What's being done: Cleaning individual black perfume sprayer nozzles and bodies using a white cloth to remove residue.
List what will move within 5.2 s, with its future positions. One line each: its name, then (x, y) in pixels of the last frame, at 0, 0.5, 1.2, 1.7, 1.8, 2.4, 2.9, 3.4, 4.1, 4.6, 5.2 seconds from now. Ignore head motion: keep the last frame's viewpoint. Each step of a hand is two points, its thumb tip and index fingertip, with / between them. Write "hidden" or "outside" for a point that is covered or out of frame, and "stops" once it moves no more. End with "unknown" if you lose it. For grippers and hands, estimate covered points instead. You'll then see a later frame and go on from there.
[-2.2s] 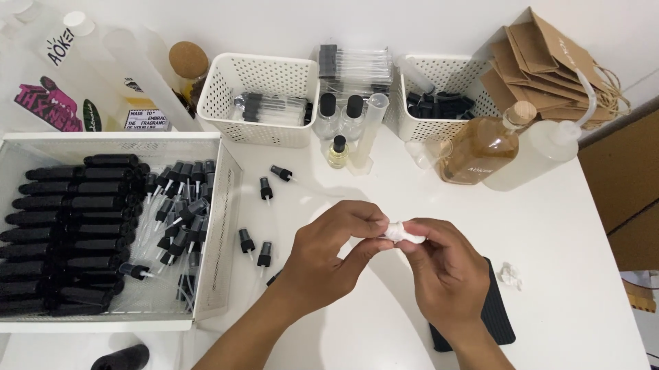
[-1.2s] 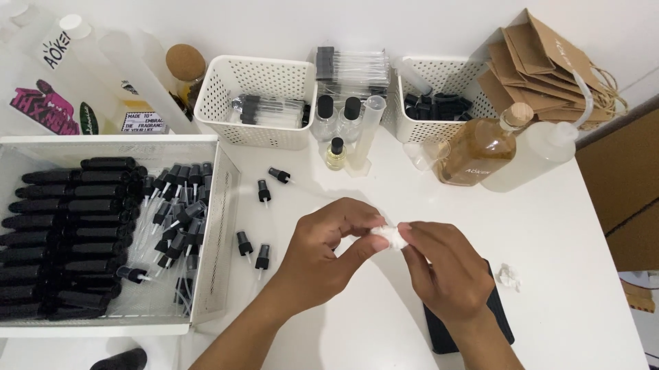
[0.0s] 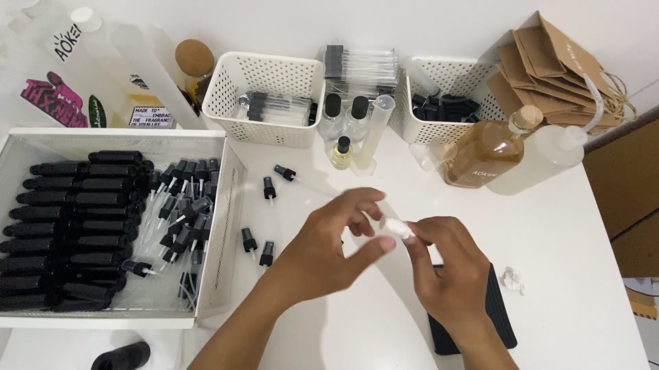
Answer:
white wiping cloth: (397, 228) (387, 222) (414, 230) (419, 238) (425, 237) (388, 257) (407, 235) (395, 244) (425, 271) (396, 244) hidden
black sprayer nozzle with tube: hidden hidden (334, 248) (334, 248) (334, 248) (385, 253) (380, 254) (402, 267) (397, 265) (342, 233) (295, 215)
small clear plastic cap: (387, 219) (370, 208) (323, 208) hidden hidden hidden hidden hidden hidden hidden (314, 232)
left hand: (389, 244)/(382, 200) (387, 240)/(375, 195) (318, 215)/(324, 209) (321, 244)/(316, 227) (341, 262)/(326, 250) (385, 268)/(367, 263) (374, 269)/(372, 258) (386, 265)/(387, 276) (403, 285)/(390, 276) (347, 250)/(330, 244) (299, 224)/(295, 217)
right hand: (412, 233)/(410, 229) (402, 230)/(400, 224) (424, 237)/(420, 241) (428, 246)/(431, 257) (432, 248)/(433, 258) (393, 272)/(394, 266) (422, 244)/(418, 237) (417, 254)/(409, 246) (449, 276)/(446, 270) (414, 256)/(406, 246) (323, 258)/(316, 226)

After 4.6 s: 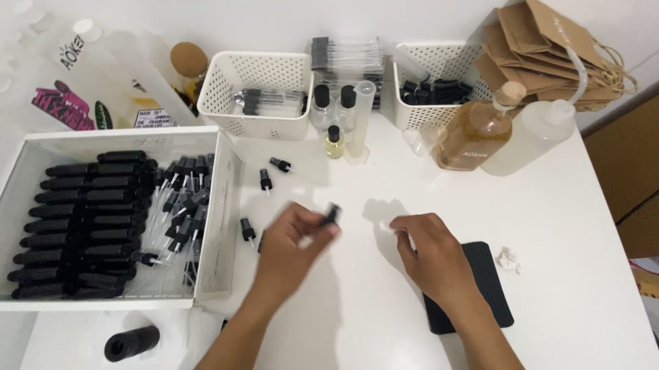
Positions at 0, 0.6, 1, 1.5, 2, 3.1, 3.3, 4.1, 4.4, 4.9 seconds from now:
white wiping cloth: (385, 225) hidden hidden hidden hidden (385, 266) (392, 277) (404, 239) (421, 231) (400, 249)
black sprayer nozzle with tube: (331, 216) (287, 200) (309, 212) (355, 250) (362, 276) (176, 173) (193, 184) hidden hidden hidden
black sprayer nozzle with tube: (280, 164) (280, 164) (280, 164) (280, 164) (280, 164) (280, 164) (280, 164) (301, 167) (312, 168) (379, 257)
small clear plastic cap: hidden (306, 216) (336, 195) (354, 244) (360, 266) (174, 168) hidden hidden hidden hidden
left hand: (335, 231)/(318, 225) (289, 207)/(286, 202) (310, 220)/(306, 212) (355, 268)/(345, 244) (363, 302)/(353, 257) (182, 182)/(171, 165) (202, 194)/(195, 177) (271, 181)/(285, 169) (319, 174)/(316, 172) (388, 268)/(378, 250)
right hand: (403, 236)/(394, 226) (315, 241)/(308, 211) (334, 198)/(344, 184) (360, 263)/(357, 236) (369, 290)/(367, 252) (389, 284)/(385, 256) (392, 284)/(397, 275) (412, 238)/(411, 236) (430, 231)/(430, 227) (408, 248)/(411, 247)

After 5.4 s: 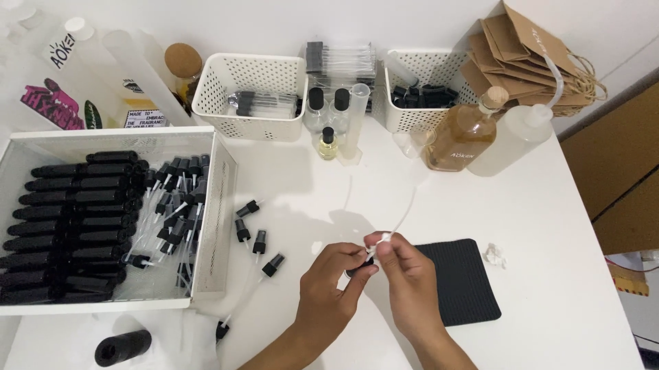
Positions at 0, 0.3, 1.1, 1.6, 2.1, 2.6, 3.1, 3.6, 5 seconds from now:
white wiping cloth: (382, 242) (409, 219) (369, 247) (372, 250) (374, 252) (377, 255) (377, 255) (377, 255) (380, 183)
black sprayer nozzle with tube: (360, 265) (352, 267) (355, 240) (352, 229) (348, 220) (376, 223) (374, 228) (382, 301) (362, 191)
left hand: (371, 267)/(364, 264) (363, 267)/(357, 264) (348, 242)/(342, 228) (374, 259)/(379, 235) (353, 228)/(344, 215) (380, 218)/(365, 218) (382, 235)/(366, 226) (376, 305)/(363, 300) (360, 205)/(356, 190)
right hand: (381, 243)/(366, 246) (422, 208)/(411, 220) (355, 252)/(350, 240) (375, 268)/(380, 258) (372, 278)/(364, 251) (381, 199)/(387, 235) (375, 193)/(394, 234) (476, 190)/(474, 221) (390, 195)/(380, 169)

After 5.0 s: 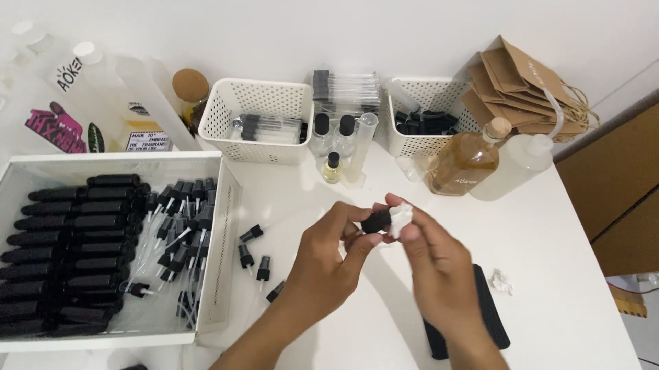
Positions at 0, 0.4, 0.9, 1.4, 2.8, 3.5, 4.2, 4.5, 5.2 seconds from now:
black sprayer nozzle with tube: (377, 221) (381, 220) (389, 226) (383, 212) (387, 237) (364, 209) (328, 199) (335, 205) (359, 218)
small clear plastic cap: hidden hidden hidden hidden (398, 173) (398, 173) (398, 173) (390, 184) (370, 208)
left hand: (375, 236)/(370, 220) (381, 228)/(371, 242) (364, 229)/(374, 224) (368, 222)/(370, 222) (375, 238)/(378, 226) (362, 219)/(360, 199) (322, 209)/(328, 194) (330, 217)/(336, 197) (359, 230)/(361, 211)
right hand: (406, 226)/(393, 199) (399, 217)/(389, 231) (411, 215)/(390, 206) (393, 225)/(392, 233) (390, 245)/(385, 214) (409, 202)/(396, 220) (400, 193)/(411, 173) (392, 192)/(401, 187) (380, 210)/(367, 200)

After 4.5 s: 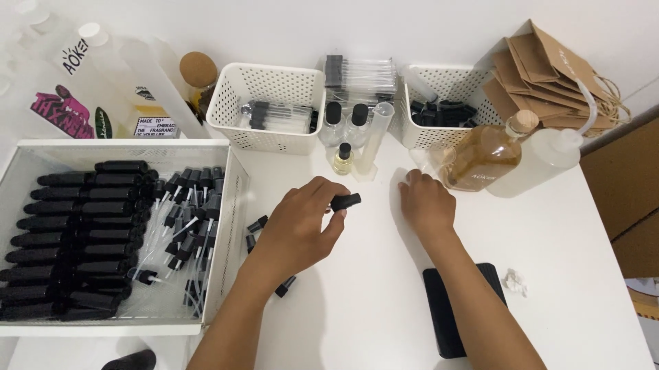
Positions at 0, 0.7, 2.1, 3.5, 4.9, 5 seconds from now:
white wiping cloth: hidden (406, 211) (392, 221) (402, 269) (393, 233) (391, 230)
black sprayer nozzle with tube: (345, 201) (371, 215) (377, 220) (196, 202) hidden hidden
black sprayer nozzle with tube: (284, 287) (284, 287) (284, 287) (284, 287) (377, 214) (375, 212)
small clear plastic cap: (406, 182) (385, 207) (385, 207) hidden hidden hidden
small clear plastic cap: hidden hidden hidden (288, 279) (370, 207) (369, 205)
left hand: (340, 213)/(346, 192) (370, 228)/(373, 209) (379, 242)/(376, 190) (202, 209)/(191, 203) (373, 220)/(373, 204) (373, 219)/(371, 204)
right hand: (404, 187)/(413, 181) (393, 208)/(380, 198) (384, 232)/(381, 192) (399, 279)/(401, 259) (402, 238)/(397, 214) (393, 235)/(392, 213)

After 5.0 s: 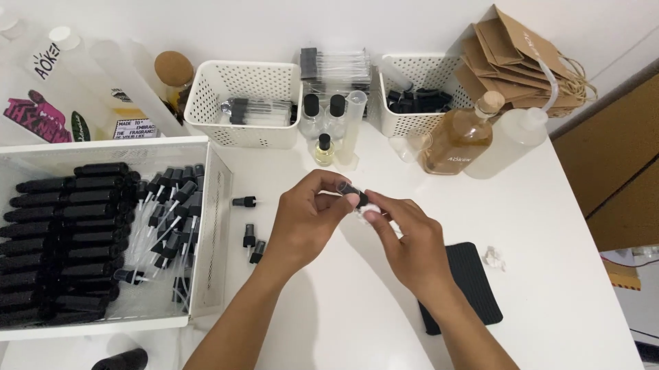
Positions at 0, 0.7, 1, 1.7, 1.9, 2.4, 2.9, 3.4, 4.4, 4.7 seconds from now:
white wiping cloth: (369, 211) (410, 212) (357, 224) (351, 231) (363, 247) (346, 238) (397, 220) (396, 216) (394, 206) (358, 196)
black sprayer nozzle with tube: (352, 194) (280, 163) (344, 195) (341, 187) (301, 165) (335, 181) (367, 209) (375, 231) (371, 201) (351, 203)
small clear plastic cap: (345, 188) (269, 155) (339, 187) (336, 178) (295, 157) (332, 171) (381, 208) hidden hidden (357, 269)
left hand: (351, 201)/(349, 187) (279, 160)/(277, 149) (339, 200)/(350, 180) (336, 188)/(347, 168) (294, 170)/(300, 145) (334, 187)/(331, 164) (375, 223)/(367, 203) (370, 235)/(356, 237) (363, 207)/(366, 205) (360, 203)/(352, 213)
right hand: (371, 216)/(369, 194) (419, 211)/(425, 200) (362, 222)/(368, 198) (358, 226)/(367, 200) (365, 239)/(368, 222) (349, 229)/(349, 214) (379, 225)/(386, 204) (481, 202)/(472, 200) (403, 222)/(403, 203) (373, 208)/(356, 181)

